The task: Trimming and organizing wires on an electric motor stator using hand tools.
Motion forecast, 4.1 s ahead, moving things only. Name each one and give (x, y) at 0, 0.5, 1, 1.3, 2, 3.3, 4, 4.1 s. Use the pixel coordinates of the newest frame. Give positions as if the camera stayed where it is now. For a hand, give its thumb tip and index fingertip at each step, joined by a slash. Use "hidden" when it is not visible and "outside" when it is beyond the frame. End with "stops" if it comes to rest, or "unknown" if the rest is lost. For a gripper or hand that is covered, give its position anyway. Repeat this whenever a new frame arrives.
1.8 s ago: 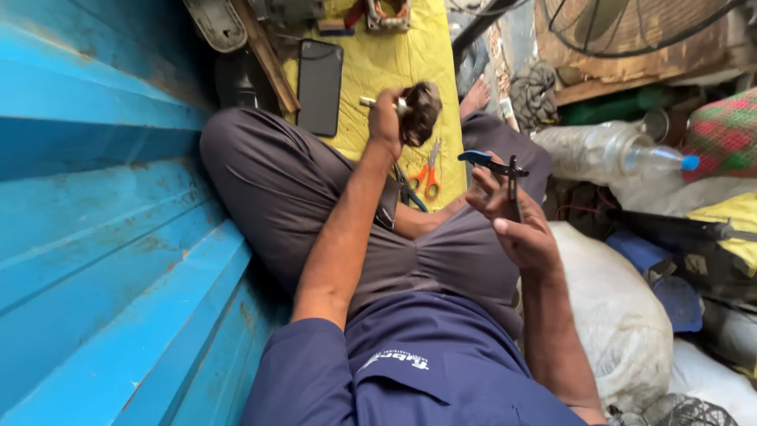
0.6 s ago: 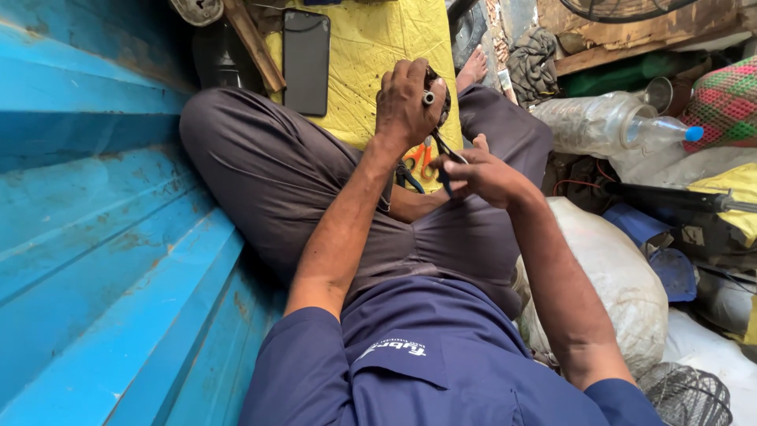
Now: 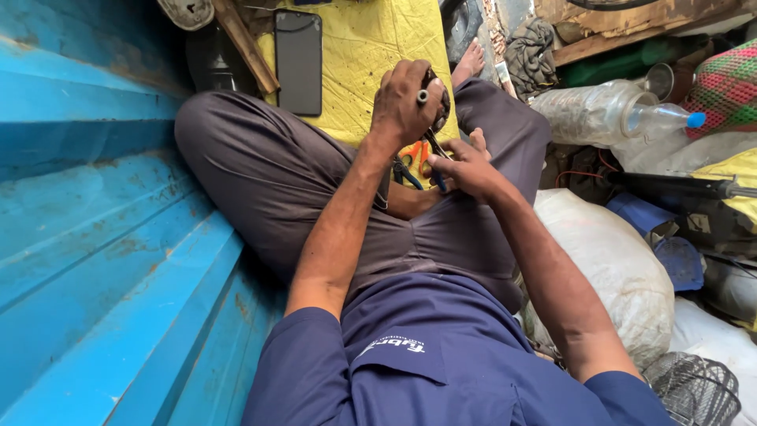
motor stator with metal shaft: (434, 102) (412, 95) (416, 92) (431, 98) (421, 99) (436, 100) (426, 105) (427, 96)
cutting pliers with one blue handle: (436, 154) (423, 140) (436, 134) (444, 145) (472, 135) (440, 142) (432, 152) (437, 146)
left hand: (437, 82)/(427, 67) (412, 76)/(400, 74) (408, 69)/(400, 55) (427, 76)/(422, 60) (414, 71)/(408, 63) (437, 86)/(425, 75) (413, 68)/(421, 65) (419, 70)/(416, 54)
right hand: (434, 157)/(441, 159) (416, 147)/(425, 149) (438, 141)/(436, 156) (438, 159)/(440, 148) (467, 147)/(470, 141) (449, 154)/(450, 152) (418, 155)/(438, 162) (419, 156)/(439, 161)

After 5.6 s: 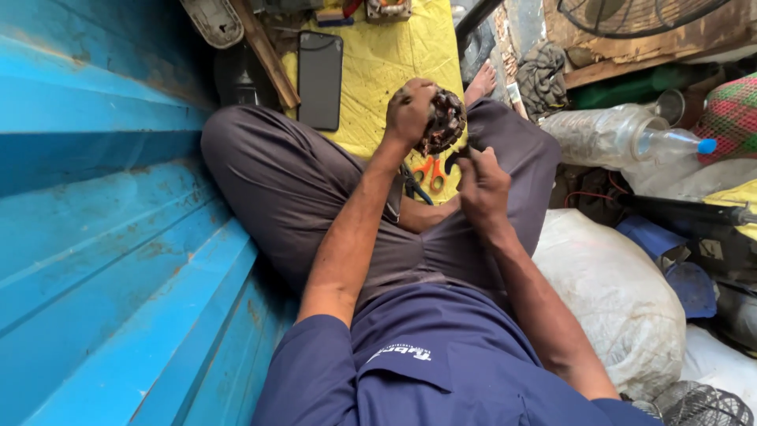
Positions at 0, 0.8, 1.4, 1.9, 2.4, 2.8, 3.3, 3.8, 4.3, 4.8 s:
cutting pliers with one blue handle: (460, 154) (501, 157) (460, 176) (453, 172) (455, 168) (455, 170) (453, 174) (455, 169) (449, 168) (449, 149)
left hand: (426, 86)/(435, 86) (427, 87)/(422, 86) (429, 87)/(423, 88) (434, 91)/(424, 88) (438, 93)/(437, 94) (445, 96)/(442, 92) (426, 89)/(436, 105) (432, 87)/(432, 88) (438, 92)/(428, 91) (425, 81)/(427, 92)
right hand: (459, 160)/(460, 150) (540, 195)/(523, 190) (465, 192)/(447, 185) (461, 186)/(443, 184) (479, 169)/(450, 171) (478, 181)/(442, 173) (435, 174)/(451, 186) (450, 179)/(467, 185) (455, 179)/(460, 178) (452, 158)/(462, 166)

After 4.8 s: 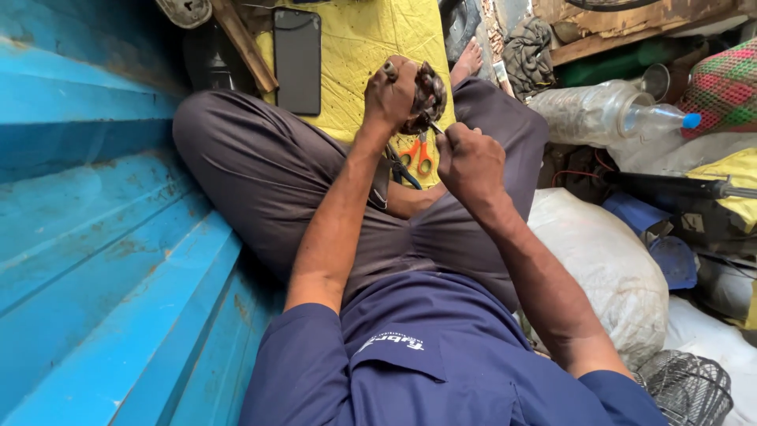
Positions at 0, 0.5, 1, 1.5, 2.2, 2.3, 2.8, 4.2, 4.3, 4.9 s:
motor stator with metal shaft: (422, 97) (432, 105) (437, 103) (420, 93) (436, 102) (437, 104) (448, 110) (436, 100) (428, 93) (424, 99)
cutting pliers with one blue handle: (436, 131) (428, 155) (453, 150) (490, 144) (458, 158) (456, 158) (451, 156) (452, 151) (470, 143) (388, 235)
left hand: (409, 60)/(412, 71) (420, 69)/(426, 73) (422, 65)/(431, 73) (391, 62)/(411, 63) (418, 66)/(425, 71) (422, 67)/(426, 72) (440, 79)/(440, 75) (422, 68)/(423, 69) (416, 62)/(409, 59) (404, 69)/(426, 73)
right hand: (440, 140)/(450, 149) (437, 179)/(422, 162) (470, 167)/(458, 170) (490, 183)/(478, 154) (467, 181)/(449, 173) (464, 178)/(446, 173) (457, 167)/(452, 173) (477, 178)/(469, 194) (493, 181)/(480, 159) (623, 260)/(582, 288)

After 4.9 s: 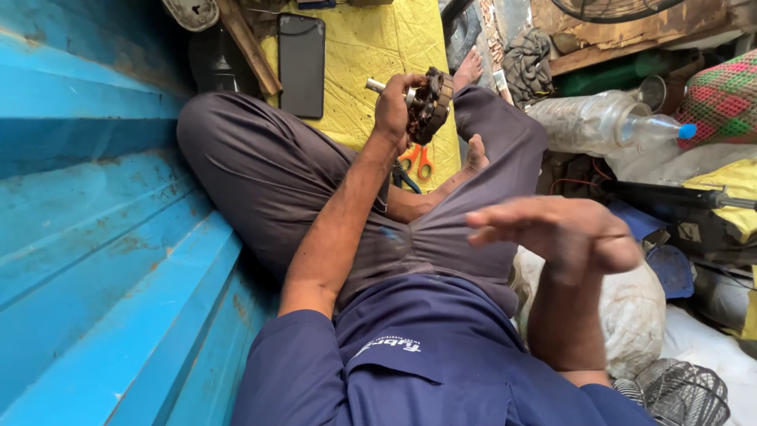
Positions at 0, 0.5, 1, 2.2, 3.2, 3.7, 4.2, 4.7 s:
cutting pliers with one blue handle: (389, 234) (389, 234) (443, 195) (501, 148) (473, 153) (445, 164) (449, 155) (445, 158)
left hand: (406, 74)/(428, 79) (394, 68)/(410, 69) (392, 67)/(409, 67) (389, 71)/(405, 71) (416, 70)/(412, 61) (426, 73)/(418, 65) (437, 85)/(424, 80) (439, 87)/(426, 80)
right hand: (620, 262)/(579, 289) (386, 283)/(374, 242) (452, 213)/(449, 211) (508, 148)/(512, 145) (486, 189)/(471, 165) (459, 195)/(437, 185) (451, 170)/(439, 170) (446, 160)/(434, 173)

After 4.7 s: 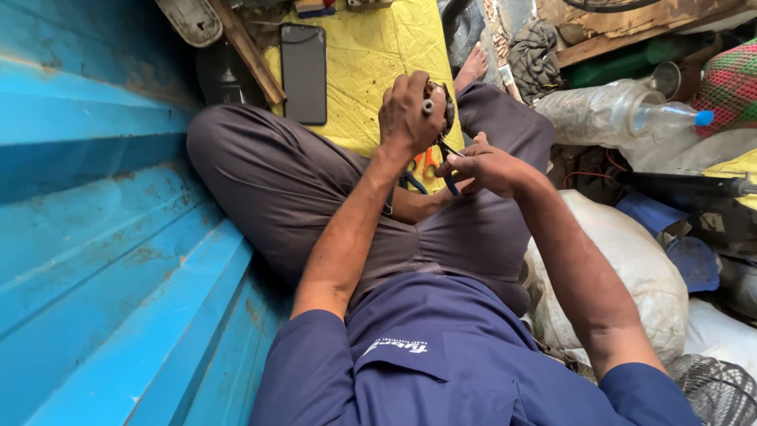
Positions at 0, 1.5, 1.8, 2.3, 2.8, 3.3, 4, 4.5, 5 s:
motor stator with metal shaft: (438, 109) (433, 109) (438, 119) (432, 110) (425, 101) (428, 104) (420, 98) (430, 106) (432, 110)
cutting pliers with one blue handle: (448, 160) (447, 153) (454, 164) (445, 153) (460, 161) (511, 150) (415, 163) stops
left hand: (438, 90)/(426, 83) (431, 88)/(428, 83) (433, 91)/(442, 89) (424, 82)/(422, 78) (403, 70)/(417, 71) (410, 72)/(419, 73) (420, 77)/(411, 69) (429, 82)/(424, 81) (432, 91)/(425, 88)
right hand: (450, 161)/(439, 175) (453, 162)/(449, 169) (439, 174)/(451, 171) (443, 163)/(458, 168) (456, 169)/(460, 171) (550, 158)/(518, 166) (431, 127)/(424, 113) (424, 145)/(427, 130) (438, 138)/(438, 131)

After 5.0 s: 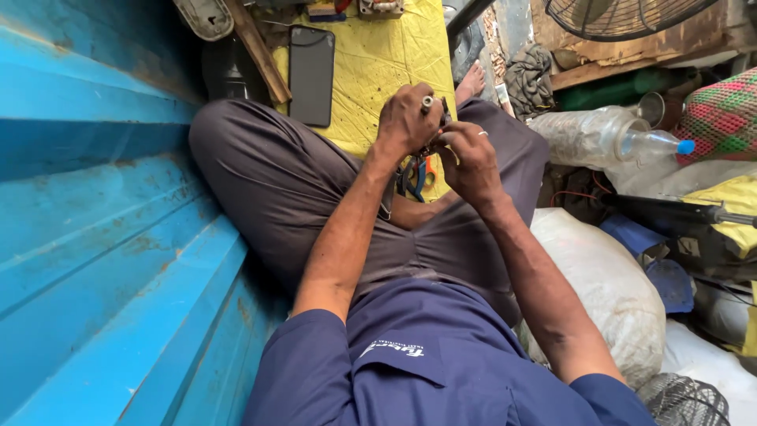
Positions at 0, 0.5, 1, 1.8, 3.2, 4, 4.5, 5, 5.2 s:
motor stator with metal shaft: (435, 120) (423, 99) (420, 102) (420, 104) (425, 107) (413, 104) (427, 106) (428, 110) (434, 113)
cutting pliers with one blue handle: (419, 170) (419, 170) (426, 157) (510, 149) (444, 161) (613, 170) (446, 161) stops
left hand: (436, 101)/(429, 98) (404, 77)/(423, 84) (414, 80)/(401, 65) (416, 80)/(407, 66) (427, 88)/(416, 67) (403, 72)/(402, 65) (427, 86)/(416, 67) (430, 91)/(417, 75) (439, 101)/(425, 82)
right hand: (440, 147)/(441, 140) (432, 165)/(442, 160) (425, 165)/(435, 154) (540, 172)/(525, 195) (449, 175)/(438, 168) (606, 198)/(571, 206) (446, 176)/(437, 178) (449, 176)/(442, 181) (447, 170)/(435, 175)

